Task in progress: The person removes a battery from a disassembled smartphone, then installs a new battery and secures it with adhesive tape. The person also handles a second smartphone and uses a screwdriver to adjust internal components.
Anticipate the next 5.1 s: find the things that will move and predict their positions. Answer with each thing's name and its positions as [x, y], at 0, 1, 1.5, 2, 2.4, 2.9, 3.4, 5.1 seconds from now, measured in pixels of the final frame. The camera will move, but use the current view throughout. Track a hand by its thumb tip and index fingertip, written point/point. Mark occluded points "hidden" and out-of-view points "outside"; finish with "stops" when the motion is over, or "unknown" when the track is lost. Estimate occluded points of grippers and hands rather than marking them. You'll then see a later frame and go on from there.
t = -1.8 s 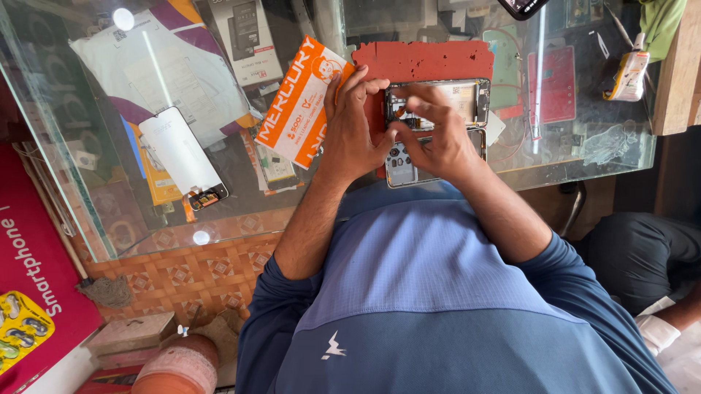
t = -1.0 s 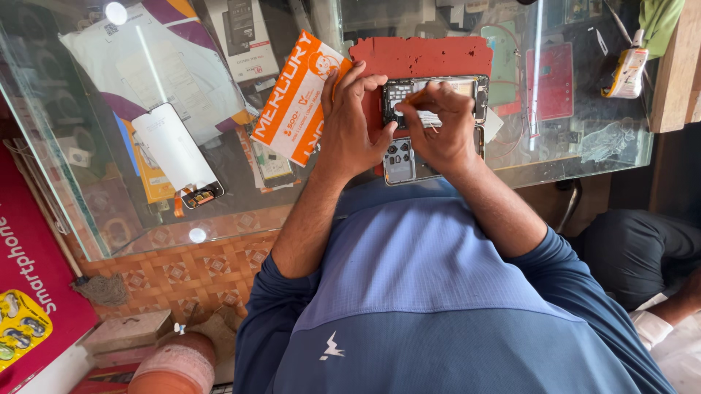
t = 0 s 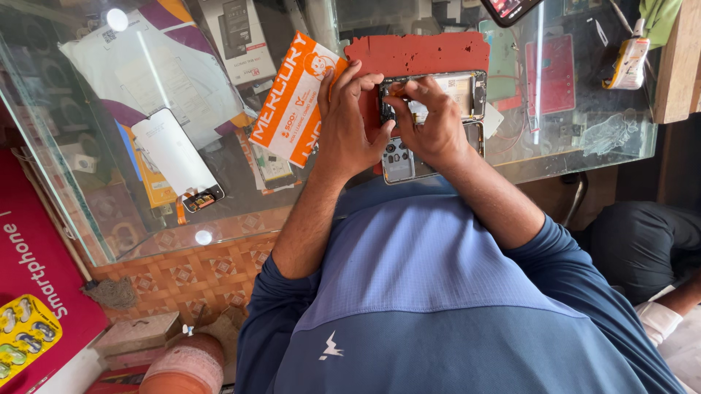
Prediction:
small orange screwdriver with black cap: [399, 91] [558, 89] [542, 89] [559, 92] [537, 99] [446, 134] hidden hidden
left hand: [390, 122]/[371, 80] [378, 113]/[373, 93] [378, 109]/[377, 98] [379, 110]/[377, 101] [381, 113]/[378, 103] [429, 150]/[428, 134] [409, 149]/[408, 136] [246, 118]/[242, 114]
right hand: [398, 99]/[408, 85] [550, 95]/[553, 93] [536, 92]/[544, 94] [548, 95]/[554, 96] [531, 103]/[538, 100] [443, 141]/[453, 140] [425, 166]/[421, 143] unknown

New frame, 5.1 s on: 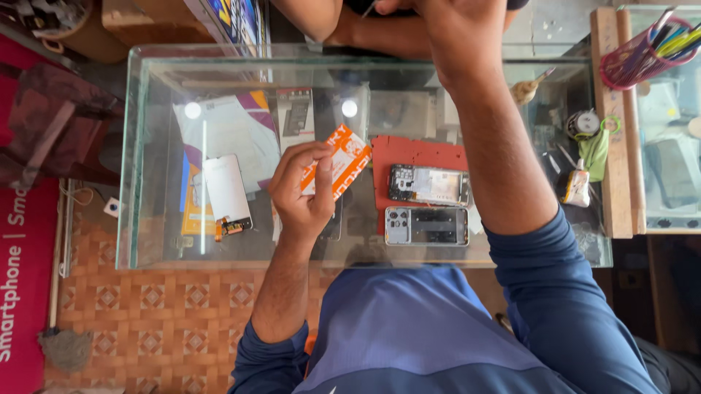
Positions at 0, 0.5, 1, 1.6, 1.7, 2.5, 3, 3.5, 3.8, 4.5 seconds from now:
small orange screwdriver with black cap: hidden [489, 152] [473, 241] [468, 310] [462, 316] [423, 196] [421, 160] [404, 133] [400, 134] hidden
left hand: [326, 154]/[325, 151] [405, 169]/[400, 164] [435, 249]/[429, 244] [442, 317]/[438, 316] [440, 318]/[435, 317] [407, 204]/[402, 191] [397, 166]/[396, 160] [374, 168]/[390, 151] [372, 169]/[386, 150] [395, 170]/[408, 154]

